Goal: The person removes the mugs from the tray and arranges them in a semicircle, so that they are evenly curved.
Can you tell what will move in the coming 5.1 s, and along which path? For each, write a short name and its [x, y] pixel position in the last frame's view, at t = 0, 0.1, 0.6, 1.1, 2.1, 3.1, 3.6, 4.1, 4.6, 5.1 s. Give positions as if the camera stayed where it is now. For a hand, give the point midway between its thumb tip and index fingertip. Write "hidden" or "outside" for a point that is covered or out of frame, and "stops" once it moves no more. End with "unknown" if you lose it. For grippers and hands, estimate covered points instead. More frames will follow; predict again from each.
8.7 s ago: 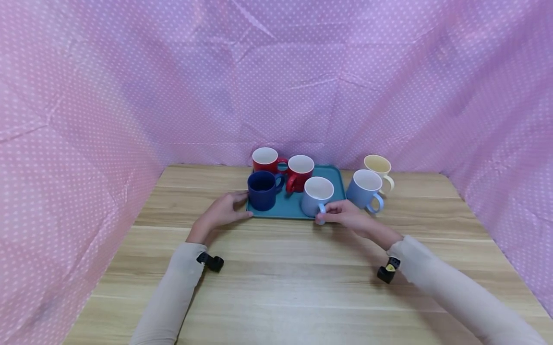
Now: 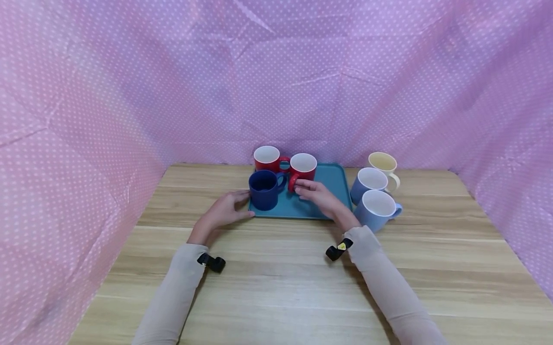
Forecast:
red mug with white inside: [302, 172] [302, 171] [301, 175] [303, 177] [303, 178] [305, 189] [328, 198] [359, 215] [382, 234] [393, 241]
right hand: [294, 186] [293, 186] [297, 192] [307, 194] [316, 190] [323, 195] [354, 202] [389, 217] [414, 232] [423, 239]

